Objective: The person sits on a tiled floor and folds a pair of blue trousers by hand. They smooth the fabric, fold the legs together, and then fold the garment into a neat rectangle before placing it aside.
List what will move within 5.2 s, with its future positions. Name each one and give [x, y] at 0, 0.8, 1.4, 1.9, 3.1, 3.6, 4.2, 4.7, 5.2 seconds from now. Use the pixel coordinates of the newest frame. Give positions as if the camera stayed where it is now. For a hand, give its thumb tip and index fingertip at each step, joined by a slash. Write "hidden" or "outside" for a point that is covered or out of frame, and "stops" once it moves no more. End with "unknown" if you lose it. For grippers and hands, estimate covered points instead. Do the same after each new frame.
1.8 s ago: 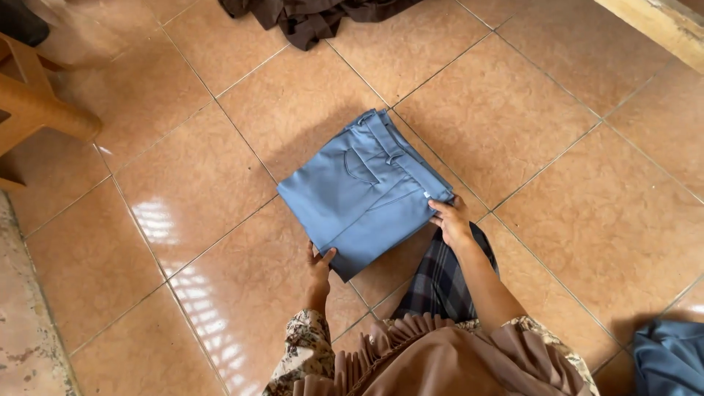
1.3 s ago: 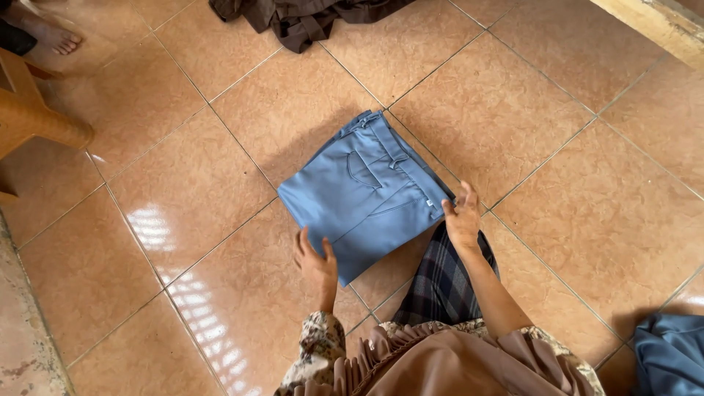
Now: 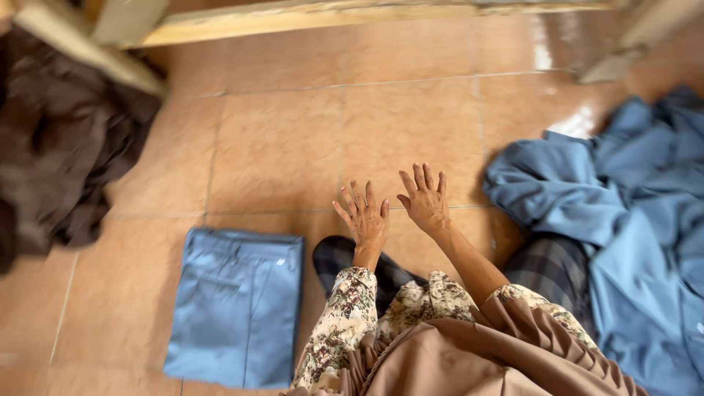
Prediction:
blue trousers: hidden outside outside outside [702, 270] outside outside outside outside
left hand: [386, 200]/[367, 183] [619, 241]/[625, 214] [682, 289]/outside outside [584, 331]/[617, 330] [576, 216]/[576, 218] [510, 189]/[503, 194] [536, 195]/[494, 186] [689, 97]/[668, 49]
right hand: [398, 196]/[401, 172] [644, 238]/[672, 223] outside outside [645, 238]/[655, 233] outside [602, 187]/[592, 183] [526, 229]/[535, 225] [685, 251]/[686, 249]

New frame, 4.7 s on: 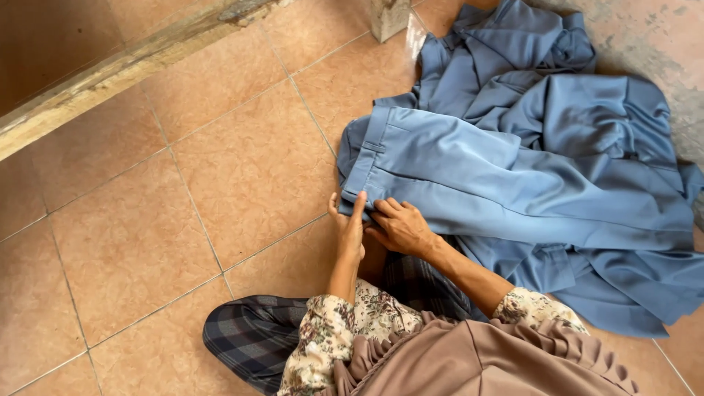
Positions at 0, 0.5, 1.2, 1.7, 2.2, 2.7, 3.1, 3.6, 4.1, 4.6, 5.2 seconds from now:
blue trousers: [506, 192] [522, 164] [488, 156] [451, 108] [388, 163] [311, 217] [252, 249] [216, 276] [232, 273] [225, 269] [176, 283]
left hand: [363, 190]/[334, 193] [386, 74]/[341, 39] [288, 69]/[254, 49] [180, 60]/[136, 55] [207, 215]/[180, 221] [138, 346]/[111, 361] [197, 254]/[231, 261] [141, 334]/[166, 329] [183, 321]/[187, 325] [184, 315]/[186, 322] [84, 325]/[96, 330]
right hand: [369, 228]/[375, 218] [500, 183]/[499, 181] [444, 185]/[460, 168] [493, 99]/[498, 95] [379, 197]/[378, 193] [283, 248]/[282, 245] [233, 271]/[226, 269] [309, 258]/[303, 254] [328, 232]/[335, 224] [341, 216]/[356, 208] [285, 194]/[290, 183]

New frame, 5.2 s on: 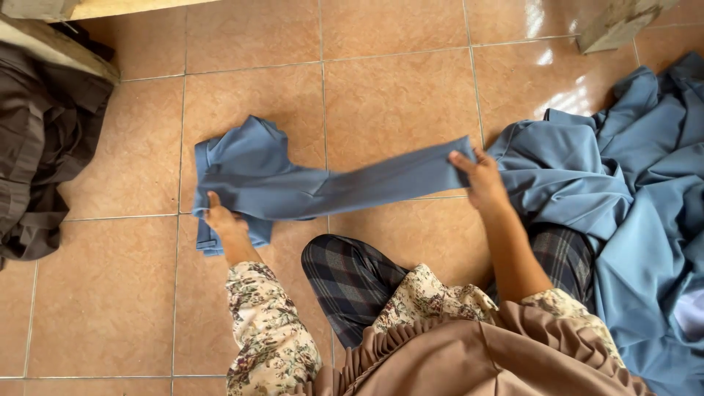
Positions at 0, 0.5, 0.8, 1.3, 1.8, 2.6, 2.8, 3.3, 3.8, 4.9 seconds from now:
blue trousers: [319, 189] [324, 188] [326, 187] [325, 187] [324, 184] [324, 183] [324, 182] [317, 182] [301, 186] [349, 197]
left hand: [208, 187]/[207, 196] [257, 216]/[253, 229] [283, 212]/[263, 205] [357, 221]/[348, 202] [352, 216]/[344, 197] [352, 223]/[342, 198] [351, 223]/[344, 203] [353, 223]/[343, 207] [348, 223]/[341, 203] [349, 210]/[349, 210]
right hand: [448, 154]/[455, 145] [473, 207]/[477, 205] [467, 207]/[488, 189] [474, 162]/[472, 144] [460, 167]/[475, 153] [468, 183]/[489, 148] [476, 189]/[496, 165] [460, 199]/[488, 180] [447, 191]/[457, 181] [425, 203]/[427, 185]

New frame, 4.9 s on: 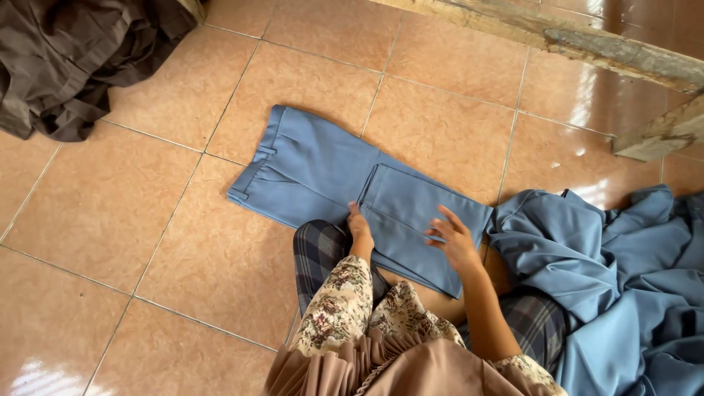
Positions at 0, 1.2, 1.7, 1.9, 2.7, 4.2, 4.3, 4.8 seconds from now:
blue trousers: [363, 198] [444, 203] [421, 201] [422, 203] [412, 206] [397, 222] [392, 223] [240, 222]
left hand: [359, 208]/[357, 210] [460, 288]/[462, 256] [433, 278]/[431, 280] [397, 246]/[404, 240] [390, 214]/[370, 208] [383, 236]/[367, 224] [374, 234]/[361, 223] [208, 272]/[201, 260]
right hand: [434, 221]/[441, 207] [491, 176]/[499, 167] [414, 250]/[432, 229] [410, 269]/[426, 239] [423, 277]/[428, 234] [462, 221]/[459, 227] [460, 214]/[460, 220] [304, 161]/[307, 144]

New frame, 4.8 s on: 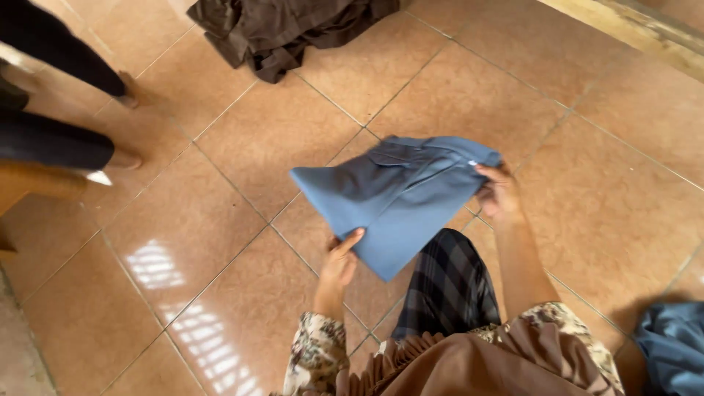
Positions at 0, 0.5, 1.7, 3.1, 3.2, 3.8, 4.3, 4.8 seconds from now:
blue trousers: [394, 198] [347, 219] stops
left hand: [363, 231]/[355, 218] [314, 271]/[292, 273] [385, 270]/[367, 239] [432, 210]/[414, 185] [439, 209]/[422, 185] [545, 237]/[540, 207] outside outside
right hand: [475, 166]/[481, 150] [436, 202]/[443, 186] [407, 198]/[417, 194] [451, 209]/[459, 184] [458, 211]/[469, 186] [574, 252]/[597, 235] outside outside

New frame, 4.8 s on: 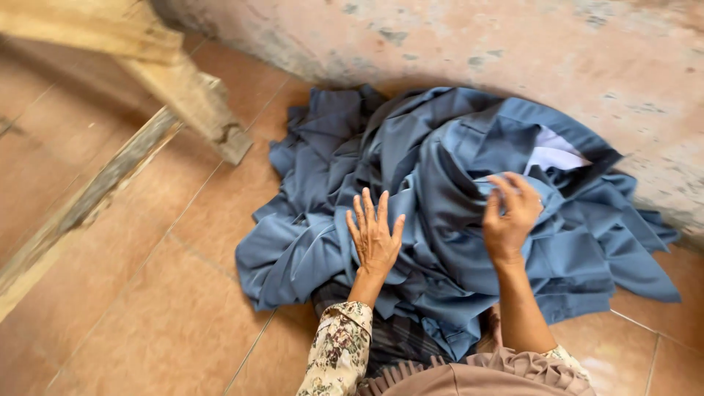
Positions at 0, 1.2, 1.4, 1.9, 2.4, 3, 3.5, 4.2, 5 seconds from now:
blue trousers: [506, 187] [447, 219] [444, 218] [416, 247] [413, 285] [379, 303] [365, 303] [325, 309] [292, 333]
left hand: [403, 217]/[385, 193] [307, 243]/[304, 231] [331, 215]/[321, 204] [257, 297]/[259, 288] [305, 370]/[294, 371] [285, 386]/[292, 388] [260, 367]/[284, 361] outside outside
right hand: [497, 192]/[491, 180] [416, 131]/[426, 124] [412, 125]/[428, 105] [339, 155]/[343, 159] [321, 389]/[294, 375] outside [320, 384]/[313, 352] [294, 382]/[265, 364] outside

